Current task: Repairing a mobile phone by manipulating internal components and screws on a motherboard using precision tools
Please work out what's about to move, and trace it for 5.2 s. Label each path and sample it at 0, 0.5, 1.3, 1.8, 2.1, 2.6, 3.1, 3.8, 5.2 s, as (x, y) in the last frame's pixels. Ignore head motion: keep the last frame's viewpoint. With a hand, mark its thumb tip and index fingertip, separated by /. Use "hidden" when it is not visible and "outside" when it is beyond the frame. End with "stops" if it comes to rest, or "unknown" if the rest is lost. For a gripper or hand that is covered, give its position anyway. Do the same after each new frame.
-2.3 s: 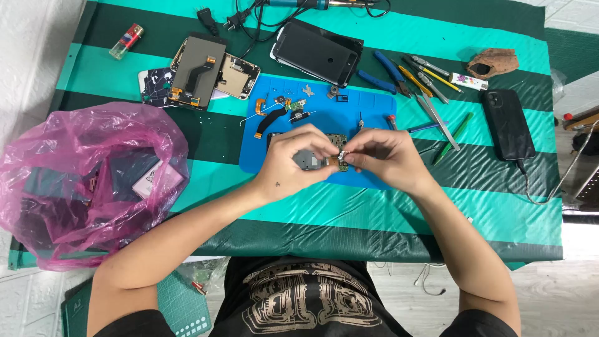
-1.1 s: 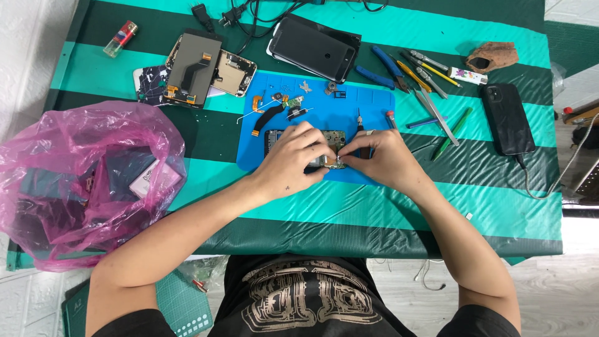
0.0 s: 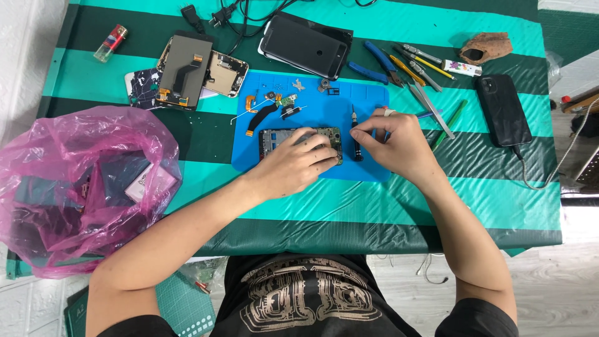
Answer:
black precision screwdriver: (357, 139) (357, 139) (357, 139) (357, 139) (357, 139) (350, 139) (374, 105) (382, 114) (289, 92)
left hand: (321, 165)/(332, 162) (321, 165)/(334, 162) (321, 167)/(337, 159) (326, 168)/(330, 132) (326, 166)/(330, 132) (323, 165)/(328, 123) (322, 165)/(327, 125) (323, 166)/(328, 131) (322, 168)/(324, 140)
right hand: (357, 131)/(355, 136) (356, 133)/(352, 134) (355, 136)/(350, 134) (363, 128)/(360, 122) (387, 121)/(381, 96) (369, 138)/(361, 142) (386, 107)/(404, 68) (385, 108)/(397, 103) (316, 85)/(315, 84)

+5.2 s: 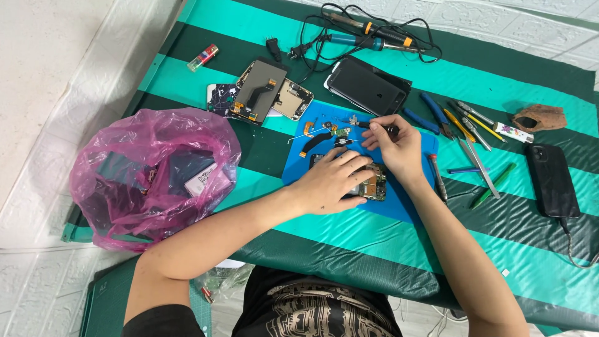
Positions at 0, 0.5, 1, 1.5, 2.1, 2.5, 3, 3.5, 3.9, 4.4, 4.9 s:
black precision screwdriver: (376, 126) (375, 126) (387, 123) (403, 161) (406, 165) (406, 162) (406, 170) (404, 175) (359, 196) (359, 193) (399, 176)
left hand: (366, 199)/(371, 174) (364, 199)/(371, 175) (361, 179)/(365, 172) (368, 175)/(364, 153) (360, 167)/(367, 156) (360, 165)/(367, 154) (351, 155)/(353, 138) (343, 145)/(350, 138) (338, 148)/(346, 150) (339, 149)/(347, 151) (340, 159)/(359, 157)
right hand: (373, 123)/(372, 121) (371, 124)/(370, 122) (386, 120)/(382, 118) (405, 159)/(401, 154) (403, 163)/(400, 159) (407, 160)/(403, 157) (403, 170)/(403, 164) (399, 173)/(398, 170) (355, 198)/(348, 191) (356, 194)/(348, 188) (400, 179)/(396, 172)

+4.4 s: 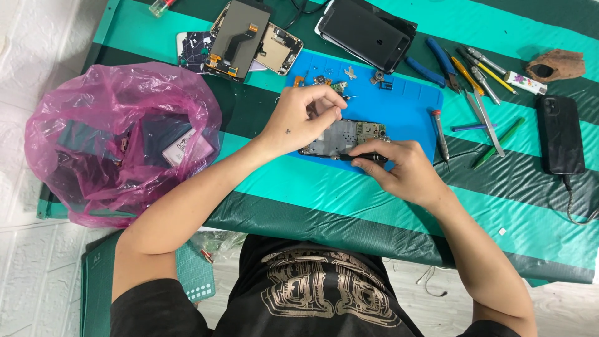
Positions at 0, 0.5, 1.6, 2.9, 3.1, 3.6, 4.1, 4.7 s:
black precision screwdriver: (358, 157) (404, 138) (418, 127) (465, 98) (458, 101) (418, 130) (414, 150) (412, 154)
left hand: (335, 108)/(345, 110) (336, 119)/(359, 116) (343, 108)/(343, 103) (304, 59)/(306, 40) (302, 56)/(305, 41) (348, 120)/(350, 115) (353, 142)/(362, 138) (356, 147)/(362, 150)
right hand: (354, 158)/(345, 152) (404, 140)/(400, 132) (427, 129)/(422, 121) (478, 96)/(474, 99) (468, 98)/(464, 102) (428, 133)/(426, 127) (420, 155)/(418, 151) (420, 159)/(416, 154)

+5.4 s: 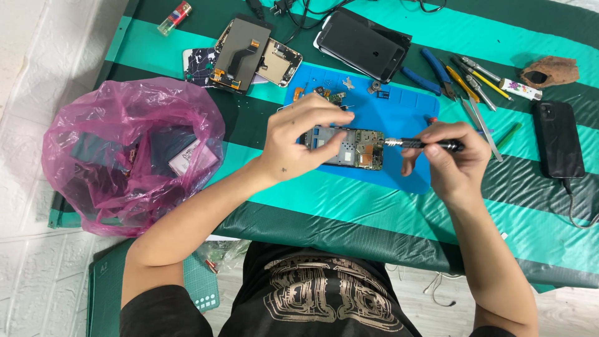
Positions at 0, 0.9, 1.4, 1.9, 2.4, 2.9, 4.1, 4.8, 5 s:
black precision screwdriver: (417, 143) (412, 159) (408, 160) (409, 160) (406, 160) (405, 156) (397, 148) (395, 154) (395, 156)
left hand: (342, 129)/(356, 118) (360, 170)/(366, 164) stops
right hand: (428, 146)/(426, 141) (413, 150)/(396, 141) (406, 151)/(388, 142) (405, 151)/(388, 142) (402, 152)/(386, 143) (396, 157)/(385, 139) (378, 159)/(376, 144) (380, 157)/(392, 157) (385, 158)/(390, 158)

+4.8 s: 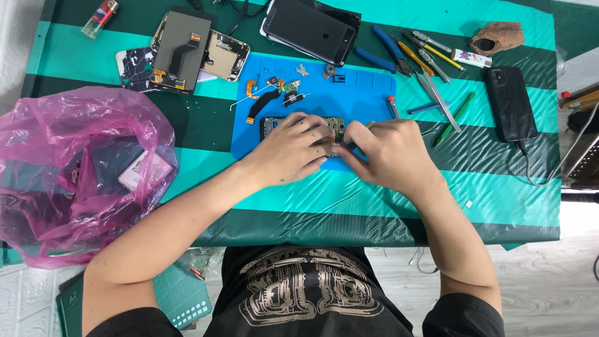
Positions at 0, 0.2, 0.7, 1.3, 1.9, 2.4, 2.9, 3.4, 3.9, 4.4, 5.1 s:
black precision screwdriver: (356, 139) (356, 141) (356, 141) (358, 143) (359, 143) (386, 118) (334, 74) (324, 77) stops
right hand: (341, 144)/(352, 142) (347, 144)/(351, 144) (339, 142)/(354, 142) (344, 143)/(355, 148) (350, 149)/(356, 146) (377, 113)/(387, 110) (321, 77)/(321, 72) (313, 76)/(308, 70) (311, 74)/(307, 71) (320, 73)/(313, 69) (320, 72)/(314, 69)

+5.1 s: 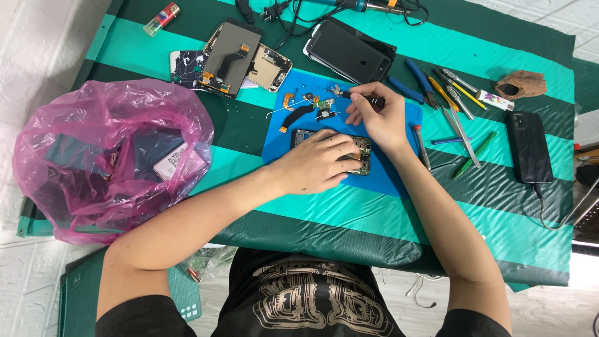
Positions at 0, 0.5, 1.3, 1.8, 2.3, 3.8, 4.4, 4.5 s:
black precision screwdriver: (359, 97) (367, 97) (400, 145) (400, 149) stops
left hand: (346, 175)/(356, 167) (348, 171)/(353, 167) (351, 158)/(366, 141) (351, 153)/(363, 146) (353, 154)/(360, 151) (351, 152)/(356, 155) stops
right hand: (354, 94)/(349, 91) (362, 92)/(355, 91) (401, 141)/(392, 139) (399, 146)/(391, 142) (398, 151)/(392, 148) (398, 154)/(393, 150) (396, 150)/(391, 147) (395, 150)/(390, 147)

